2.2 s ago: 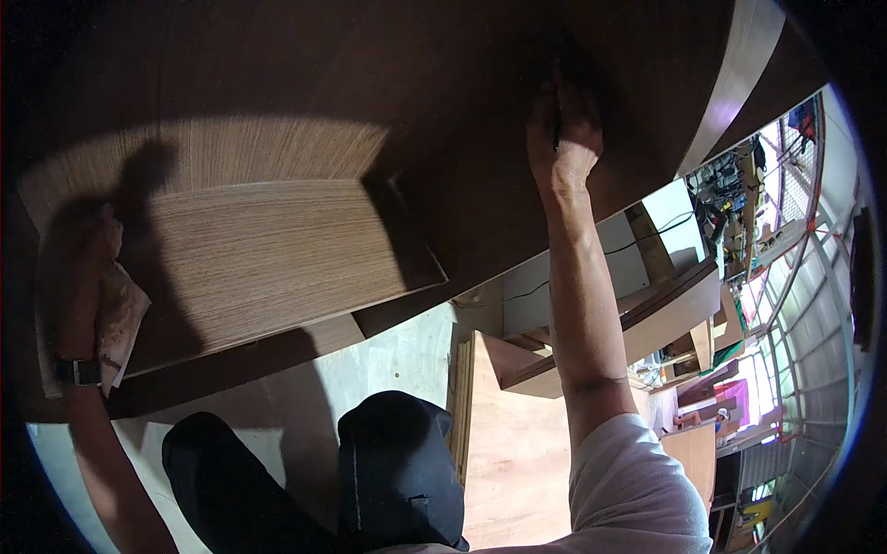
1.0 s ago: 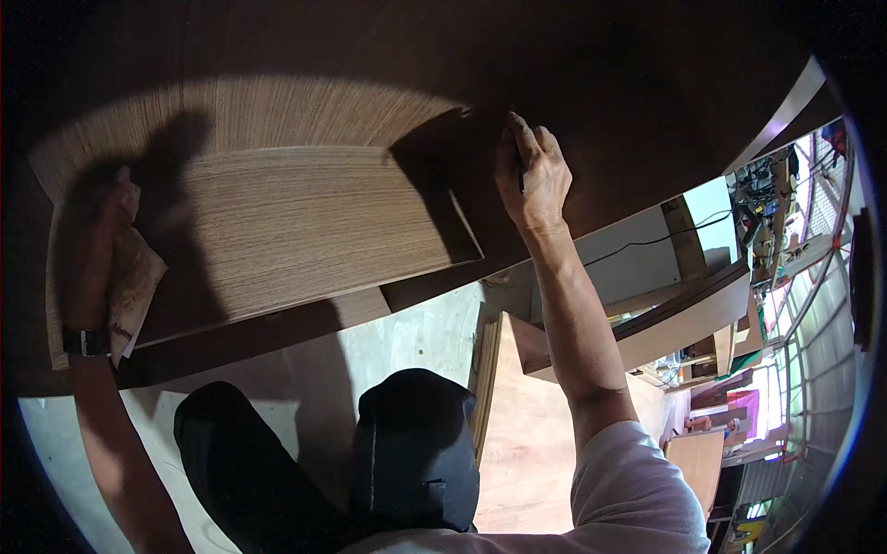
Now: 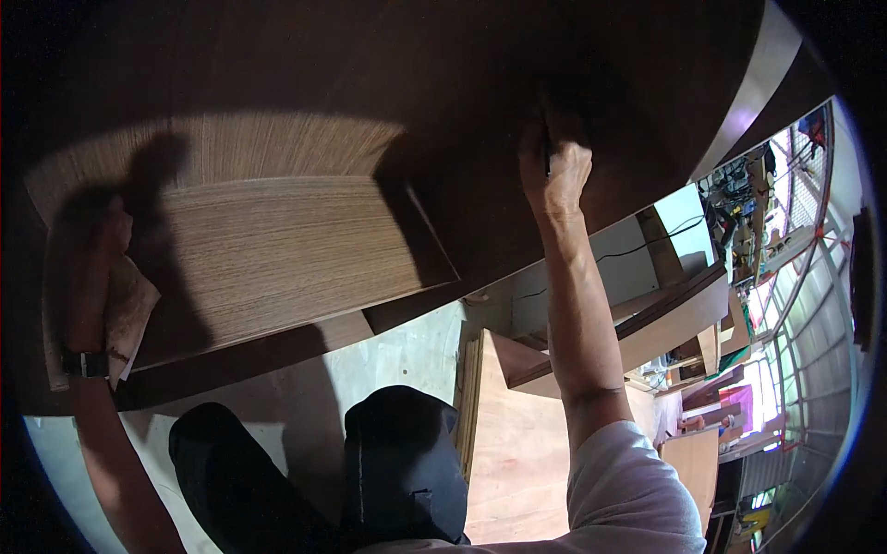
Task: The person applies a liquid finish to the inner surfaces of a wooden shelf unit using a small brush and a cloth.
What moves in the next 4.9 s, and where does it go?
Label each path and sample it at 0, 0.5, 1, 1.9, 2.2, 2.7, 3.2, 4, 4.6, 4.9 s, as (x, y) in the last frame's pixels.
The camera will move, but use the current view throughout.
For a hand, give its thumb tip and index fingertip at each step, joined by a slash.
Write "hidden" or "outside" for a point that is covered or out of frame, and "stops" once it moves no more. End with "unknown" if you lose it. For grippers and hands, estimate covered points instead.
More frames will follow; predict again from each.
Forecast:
small blue and black paintbrush: (543, 118) (570, 106) (402, 286) (302, 319) (295, 321) (289, 319) (317, 327) (512, 218) (493, 166) (486, 163)
stained white cloth: (129, 302) (129, 304) (119, 297) (138, 337) (140, 331) (135, 325) (144, 298) (130, 296) stops
left hand: (108, 218)/(111, 206) (117, 218)/(110, 213) (105, 216)/(111, 198) (134, 197)/(128, 261) (132, 193)/(124, 246) (121, 191)/(131, 233) (126, 200)/(126, 235) (112, 218)/(115, 200) (111, 213)/(116, 199) (114, 211)/(118, 208)
right hand: (538, 120)/(540, 95) (569, 102)/(572, 79) (437, 292)/(429, 286) (296, 324)/(295, 319) (289, 326)/(288, 322) (282, 327)/(281, 322) (343, 323)/(336, 324) (514, 232)/(509, 211) (490, 168)/(491, 142) (483, 167)/(483, 143)

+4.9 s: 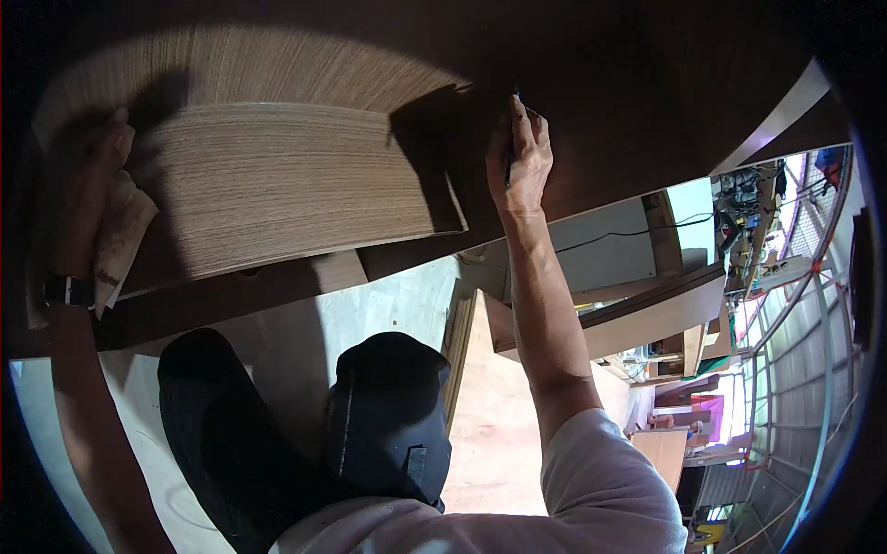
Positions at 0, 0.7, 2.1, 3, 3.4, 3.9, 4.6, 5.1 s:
small blue and black paintbrush: (514, 118) (487, 127) (455, 140) (460, 136) (505, 116) (487, 141) (315, 306) (312, 272)
stained white cloth: (123, 224) (125, 222) (123, 216) (130, 216) (130, 216) (128, 216) (121, 221) (184, 404)
left hand: (117, 129)/(121, 128) (105, 148)/(116, 118) (116, 129)/(113, 142) (116, 134)/(121, 116) (115, 138)/(129, 106) (120, 127)/(130, 116) (110, 101)/(113, 113) (128, 286)/(172, 270)
right hand: (510, 122)/(514, 98) (482, 131)/(485, 110) (459, 146)/(456, 134) (462, 141)/(462, 127) (503, 118)/(503, 103) (485, 153)/(482, 130) (380, 305)/(358, 295) (435, 376)/(427, 356)

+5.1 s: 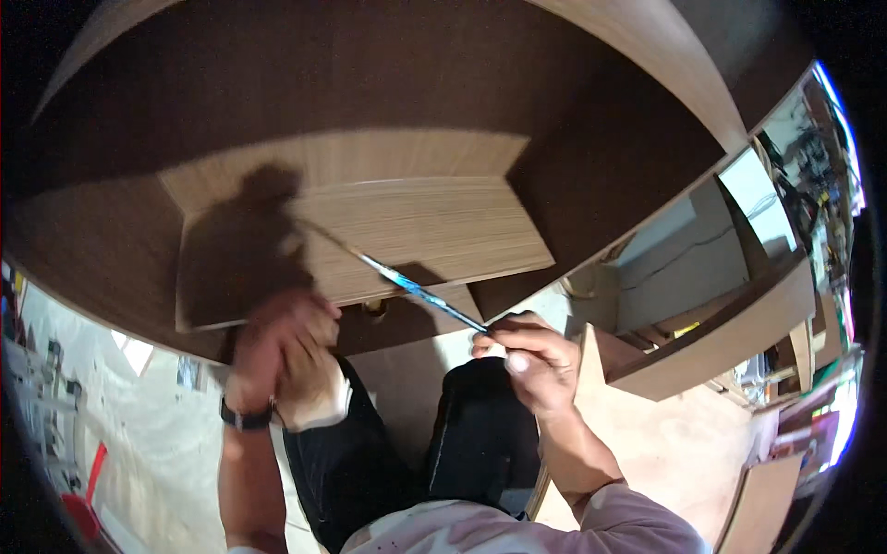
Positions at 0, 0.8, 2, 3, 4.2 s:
small blue and black paintbrush: (413, 288) (352, 297) (403, 327) (238, 257) (244, 270)
stained white cloth: (313, 385) (463, 365) (460, 364) (581, 85) (540, 143)
left hand: (283, 301)/(315, 296) (364, 290)/(413, 295) (415, 335)/(452, 315) (261, 271)/(283, 272) (267, 283)/(286, 291)
right hand: (503, 362)/(494, 344) (488, 358)/(487, 342) (461, 350)/(470, 304) (590, 63)/(604, 42) (555, 123)/(568, 120)

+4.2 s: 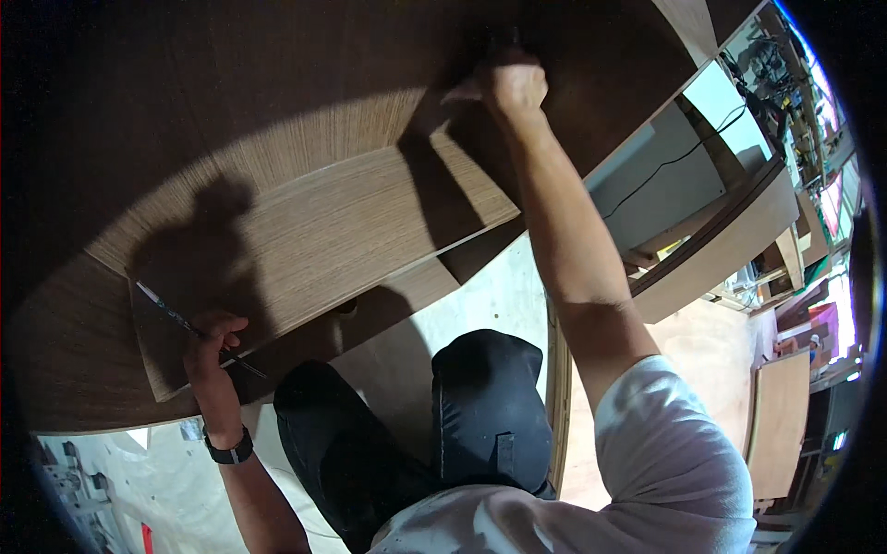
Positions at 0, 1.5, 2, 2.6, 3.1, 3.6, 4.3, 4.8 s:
small blue and black paintbrush: (190, 327) (277, 277) (322, 262) (300, 251) (303, 255) (236, 268) (222, 290) (228, 285)
stained white cloth: (468, 89) (401, 301) (397, 310) (375, 291) (386, 268) (416, 148) (411, 113) (420, 121)
left hand: (215, 332)/(238, 332) (318, 277)/(345, 258) (357, 279)/(361, 258) (351, 270)/(345, 263) (341, 272)/(359, 250) (277, 273)/(284, 251) (252, 290)/(259, 276) (257, 286)/(268, 274)
right hand: (480, 63)/(494, 57) (418, 250)/(399, 235) (396, 280)/(381, 248) (399, 273)/(390, 253) (386, 256)/(386, 231) (446, 147)/(449, 146) (433, 130)/(423, 129) (444, 131)/(435, 134)

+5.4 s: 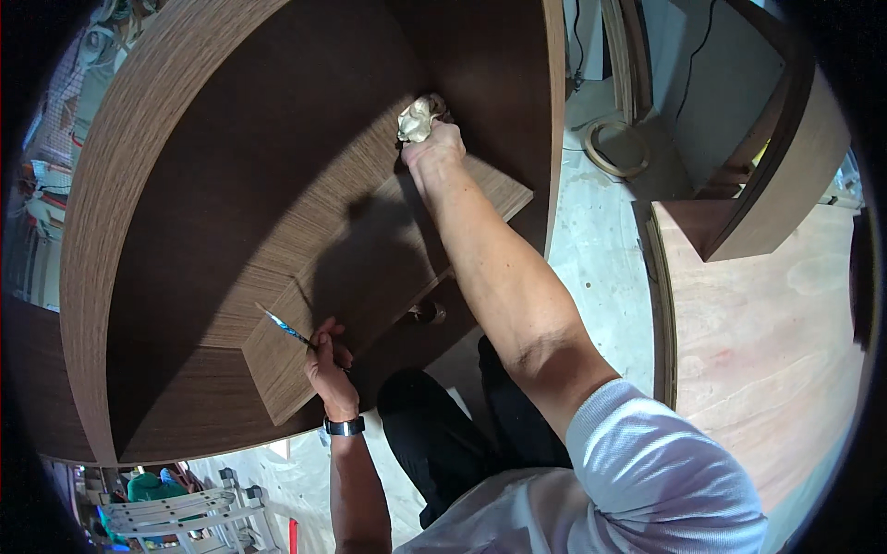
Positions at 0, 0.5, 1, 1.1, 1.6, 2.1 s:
small blue and black paintbrush: (301, 337) (295, 343) (298, 407) (305, 408) (269, 366) (247, 368)
stained white cloth: (420, 119) (323, 214) (334, 371) (333, 372) (298, 335) (274, 333)
left hand: (320, 336)/(330, 321) (317, 335)/(325, 318) (311, 391)/(311, 360) (315, 396)/(316, 365) (287, 347)/(297, 327) (264, 366)/(275, 341)
right hand: (432, 114)/(427, 104) (343, 181)/(321, 176) (329, 363)/(321, 353) (332, 362)/(327, 350) (324, 341)/(311, 310) (297, 373)/(293, 357)

